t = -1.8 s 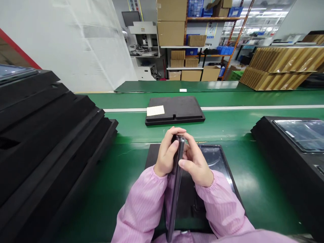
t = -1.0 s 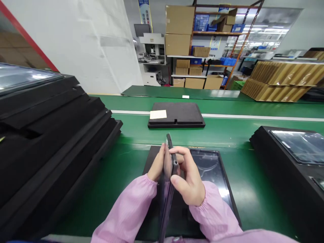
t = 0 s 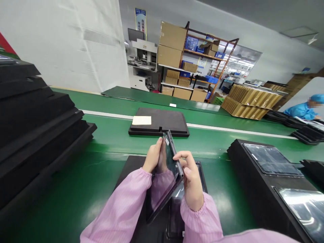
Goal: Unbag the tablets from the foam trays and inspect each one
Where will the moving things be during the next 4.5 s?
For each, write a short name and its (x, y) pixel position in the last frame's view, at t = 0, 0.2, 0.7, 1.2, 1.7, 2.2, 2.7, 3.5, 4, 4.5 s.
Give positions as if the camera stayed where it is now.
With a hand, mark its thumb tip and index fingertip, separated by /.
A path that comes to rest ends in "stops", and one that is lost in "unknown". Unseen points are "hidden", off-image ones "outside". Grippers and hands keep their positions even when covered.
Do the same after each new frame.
grey tablet: (165, 177) (164, 176) (157, 188) (165, 183) (169, 179) (169, 179) (167, 178) (166, 179) (166, 187) (167, 207)
left hand: (164, 136)/(160, 152) (164, 136)/(159, 153) (146, 144)/(151, 158) (154, 142)/(151, 159) (156, 142)/(150, 160) (156, 142)/(152, 159) (153, 141)/(149, 158) (151, 142)/(149, 159) (149, 145)/(152, 160) (154, 153)/(155, 166)
right hand: (181, 166)/(173, 162) (183, 166)/(172, 164) (157, 195)/(156, 171) (179, 182)/(174, 157) (185, 177)/(178, 155) (184, 179)/(176, 155) (181, 184)/(168, 155) (183, 186)/(163, 156) (177, 194)/(159, 159) (177, 213)/(160, 163)

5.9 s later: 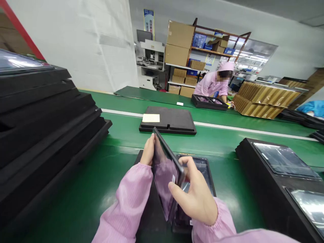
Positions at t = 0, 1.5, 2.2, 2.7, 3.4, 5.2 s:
grey tablet: (167, 173) (156, 182) (163, 191) (162, 157) (159, 172) (151, 179)
clear plastic back film: hidden hidden hidden hidden (162, 171) (152, 178)
right hand: (169, 185)/(173, 170) (159, 205)/(167, 203) (165, 175)/(170, 178) (160, 173)/(157, 169) (163, 166)/(164, 174) (175, 169)/(174, 172)

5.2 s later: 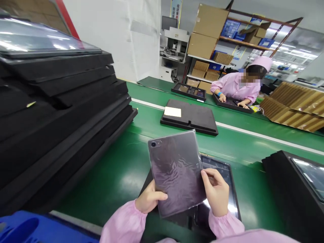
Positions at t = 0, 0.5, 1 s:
clear plastic back film: (177, 173) (172, 175) (166, 176)

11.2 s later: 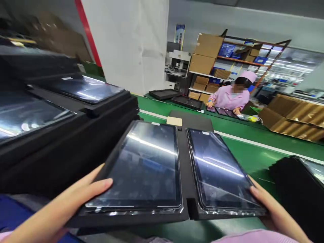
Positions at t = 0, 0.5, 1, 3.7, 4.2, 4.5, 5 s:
black foam tray: (184, 172) (196, 180) (197, 182) (196, 179) stops
black-screen tablet: (144, 165) (175, 173) (175, 175) (176, 172) stops
black-screen tablet: (219, 169) (219, 188) (219, 188) (219, 185) stops
clear plastic screen film: (144, 165) (174, 174) (175, 177) (173, 173) (135, 228) (139, 220) (174, 173)
clear plastic screen film: (219, 169) (219, 188) (220, 189) (220, 186) stops
right hand: (245, 181)/(235, 174) (239, 202)/(242, 195) (219, 183)/(228, 177) (182, 182)/(172, 176) outside outside (189, 185)/(181, 174)

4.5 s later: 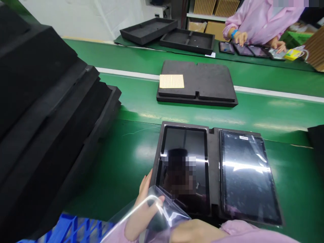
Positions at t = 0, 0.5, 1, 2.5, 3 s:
clear plastic screen film: (147, 217) (181, 167) (184, 164) stops
clear plastic screen film: (247, 175) (247, 175) (247, 175) (234, 159) (257, 176)
left hand: (157, 192)/(153, 171) (155, 188)/(148, 169) (186, 201)/(202, 189) (216, 195)/(213, 200) (215, 189)/(217, 165)
right hand: outside (207, 191)/(193, 176) (230, 227)/(213, 221) (305, 200)/(289, 183) (284, 211)/(266, 195)

